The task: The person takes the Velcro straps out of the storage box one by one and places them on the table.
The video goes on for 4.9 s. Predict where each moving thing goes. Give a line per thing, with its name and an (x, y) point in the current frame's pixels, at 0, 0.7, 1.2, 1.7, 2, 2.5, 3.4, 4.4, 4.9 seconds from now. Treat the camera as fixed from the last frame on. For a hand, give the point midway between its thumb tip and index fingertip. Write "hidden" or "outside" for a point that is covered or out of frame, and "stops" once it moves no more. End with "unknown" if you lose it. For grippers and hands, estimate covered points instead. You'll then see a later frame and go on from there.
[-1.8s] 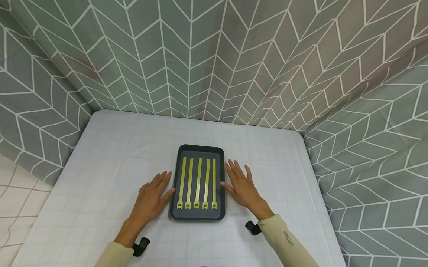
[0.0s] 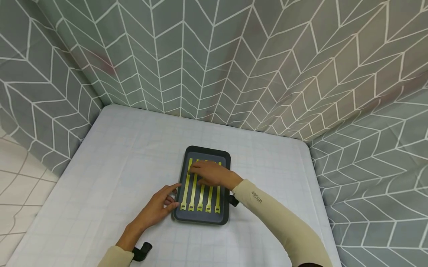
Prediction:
yellow Velcro strap: (187, 184) (187, 184) (187, 184) (187, 184) (187, 182) (196, 174) (221, 166) (248, 175) (258, 182)
right hand: (190, 181) (183, 184) (184, 185) (184, 183) (185, 180) (194, 175) (219, 168) (248, 175) (258, 181)

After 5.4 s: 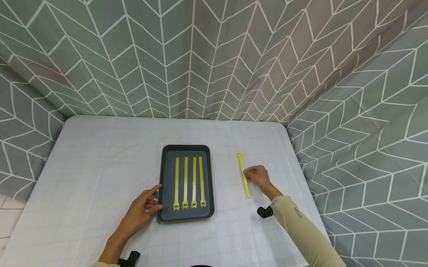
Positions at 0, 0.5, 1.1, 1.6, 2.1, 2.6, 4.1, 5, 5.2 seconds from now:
right hand: (243, 174) (246, 175) (246, 176) (247, 176) (246, 176) (245, 171) (213, 168) (195, 173) (189, 177)

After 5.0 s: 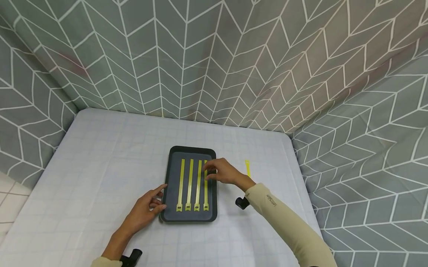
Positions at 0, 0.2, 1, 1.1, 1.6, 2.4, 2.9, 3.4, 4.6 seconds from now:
right hand: (202, 176) (197, 179) (179, 187) (179, 187) (175, 189) (176, 190) (176, 189) stops

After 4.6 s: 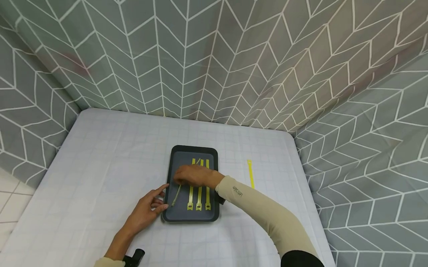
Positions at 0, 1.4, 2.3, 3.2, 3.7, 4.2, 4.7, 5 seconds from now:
yellow Velcro strap: (183, 182) (191, 171) (209, 168) (229, 171) (238, 176) (244, 180) stops
right hand: (177, 186) (183, 175) (203, 168) (225, 168) (236, 172) (241, 175) (243, 178) (244, 178)

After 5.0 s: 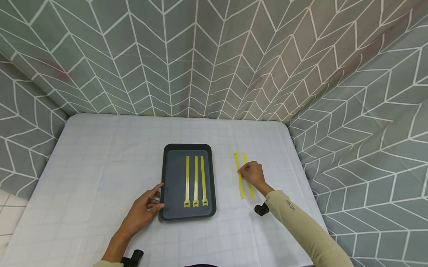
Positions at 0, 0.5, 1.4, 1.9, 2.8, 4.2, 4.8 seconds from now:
right hand: (238, 172) (239, 173) (240, 172) (240, 172) (219, 169) (192, 174) (184, 180)

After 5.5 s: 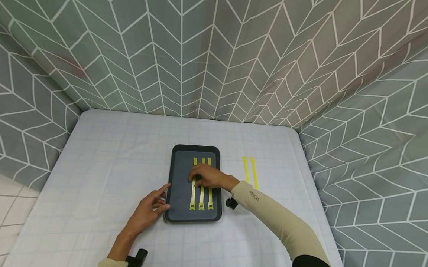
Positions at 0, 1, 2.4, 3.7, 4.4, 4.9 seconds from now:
yellow Velcro strap: (194, 183) (193, 183) (200, 172) (231, 173) (237, 178) (237, 180)
right hand: (189, 186) (188, 187) (197, 175) (230, 170) (237, 176) (237, 178)

